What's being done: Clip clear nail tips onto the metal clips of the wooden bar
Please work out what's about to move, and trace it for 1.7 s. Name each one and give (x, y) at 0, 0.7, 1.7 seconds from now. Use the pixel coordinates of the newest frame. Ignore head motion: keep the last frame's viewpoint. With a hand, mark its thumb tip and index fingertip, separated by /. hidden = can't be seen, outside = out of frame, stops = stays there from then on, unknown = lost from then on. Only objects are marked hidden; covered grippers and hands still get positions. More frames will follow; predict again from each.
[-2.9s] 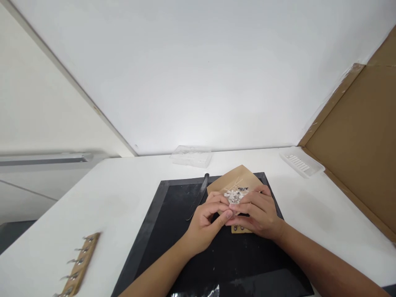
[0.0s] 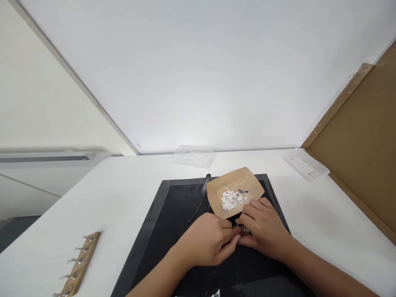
left hand: (237, 236)/(230, 246) (235, 236)/(229, 244) (206, 203)/(216, 200)
right hand: (233, 231)/(244, 227) (234, 232)/(240, 226) (221, 172)/(215, 165)

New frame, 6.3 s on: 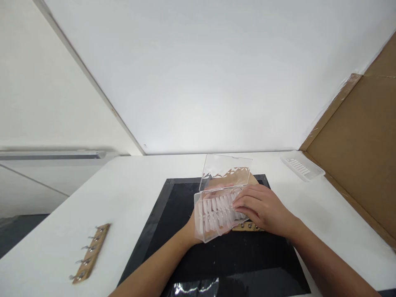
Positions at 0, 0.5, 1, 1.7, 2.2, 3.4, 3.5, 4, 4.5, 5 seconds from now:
clear plastic nail tip box with hinged lid: (220, 210) (218, 202) (183, 171) (185, 167) stops
plastic strip of clear nail tips: hidden (241, 203) (256, 175) (256, 170) (254, 171) (236, 188) (236, 188) (237, 184) (236, 184) (240, 183)
left hand: (231, 225)/(225, 195) (232, 212)/(222, 183) (199, 175)/(165, 169) (182, 167)/(165, 170) (178, 174)/(163, 169) (227, 201)/(229, 197) (227, 200)/(228, 197) (228, 201)/(228, 196) (227, 199)/(221, 197) (224, 196)/(223, 188)
right hand: (237, 208)/(236, 210) (249, 195)/(246, 194) (259, 178)/(258, 178) (259, 176)/(259, 174) (257, 177)/(256, 173) (235, 195)/(239, 194) (236, 196)/(238, 194) (239, 192)/(242, 190) (236, 197)/(238, 192) (235, 198)/(239, 197)

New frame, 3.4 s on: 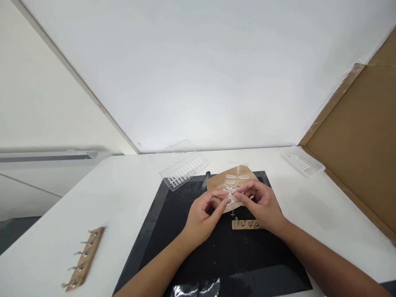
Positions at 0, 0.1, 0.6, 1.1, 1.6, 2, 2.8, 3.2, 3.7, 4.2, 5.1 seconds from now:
left hand: (227, 201)/(228, 196) (226, 200)/(228, 196) (227, 200)/(228, 195) (227, 198)/(220, 197) (223, 195)/(221, 187) (228, 206)/(225, 183) (228, 203)/(232, 200) (229, 202)/(231, 204) (226, 203)/(231, 206) (226, 204)/(232, 215) (230, 207)/(232, 219)
right hand: (235, 194)/(238, 193) (235, 195)/(238, 193) (239, 191)/(242, 189) (236, 197)/(238, 191) (235, 198)/(238, 196) (236, 197)/(240, 196) (235, 200)/(237, 198) (235, 200)/(237, 200) (234, 205)/(235, 197) (233, 204)/(236, 194) (237, 202)/(233, 198)

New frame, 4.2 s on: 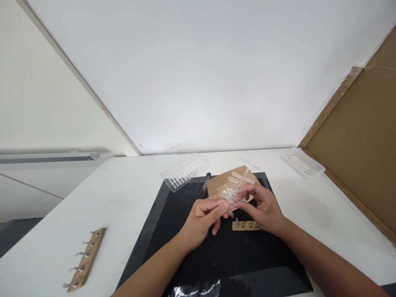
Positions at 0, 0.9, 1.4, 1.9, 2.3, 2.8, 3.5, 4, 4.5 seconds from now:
plastic strip of clear nail tips: (238, 185) (242, 190) (244, 188) (248, 192) (249, 196) (250, 198) (245, 187) stops
clear nail tip: hidden hidden hidden hidden hidden hidden hidden (226, 205) (226, 215)
left hand: (227, 205)/(232, 216) (231, 207)/(232, 219) (231, 208)/(235, 214) (234, 212)/(237, 221) (234, 213)/(238, 223) (230, 210)/(237, 217) (227, 206)/(233, 205) (227, 207)/(231, 206) (221, 223)/(216, 230)
right hand: (234, 205)/(237, 195) (238, 202)/(234, 199) (243, 203)/(237, 195) (237, 214)/(229, 192) (236, 214)/(232, 196) (234, 211)/(236, 206) (234, 204)/(234, 203) (235, 201)/(234, 201) (238, 201)/(239, 200)

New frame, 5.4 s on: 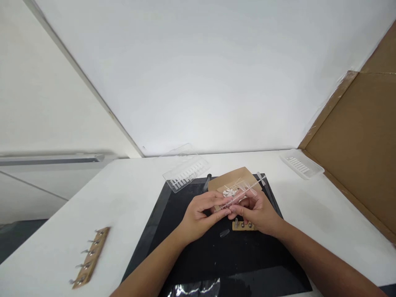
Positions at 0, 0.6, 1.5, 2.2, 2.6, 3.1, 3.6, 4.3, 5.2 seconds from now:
plastic strip of clear nail tips: (243, 192) (247, 195) (249, 198) (248, 203) (244, 195) (240, 194) (241, 194) (245, 194) (246, 195)
left hand: (227, 210)/(233, 200) (227, 205)/(230, 204) (228, 216)/(227, 213) (225, 214)/(224, 215) (226, 212)/(232, 204) (227, 213)/(235, 203) (223, 209)/(233, 204) (227, 208)/(231, 204) (225, 203)/(228, 206)
right hand: (230, 209)/(232, 205) (230, 208)/(229, 201) (233, 207)/(232, 207) (228, 214)/(229, 214) (231, 212)/(232, 211) (232, 208)/(236, 208) (234, 208)/(237, 208) (232, 209)/(234, 210) (232, 203)/(234, 207)

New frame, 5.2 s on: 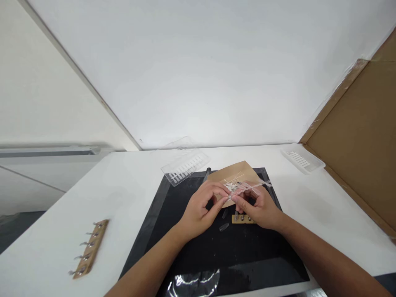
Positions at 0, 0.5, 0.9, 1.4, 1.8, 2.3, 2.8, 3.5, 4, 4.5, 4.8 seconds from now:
plastic strip of clear nail tips: (247, 189) (244, 188) (245, 207) (250, 185) (251, 185) (243, 188) (240, 178) (238, 180) (241, 181) (233, 177) (233, 176)
clear nail tip: hidden hidden (221, 187) (219, 215) (218, 241) stops
left hand: (225, 197)/(227, 200) (227, 202)/(232, 198) (219, 189)/(223, 188) (224, 217)/(223, 224) (222, 201)/(225, 200) (227, 200)/(232, 197) (230, 201)/(233, 204) (233, 206)/(235, 213) (234, 205)/(235, 213) (229, 196)/(233, 196) (228, 195)/(231, 196)
right hand: (232, 198)/(234, 201) (233, 201)/(240, 209) (233, 205)/(237, 210) (238, 191)/(241, 199) (236, 192)/(236, 195) (230, 198)/(232, 202) (235, 203)/(232, 197) (233, 201)/(239, 195) (234, 202)/(229, 193) (233, 197)/(237, 195) (233, 198)/(238, 196)

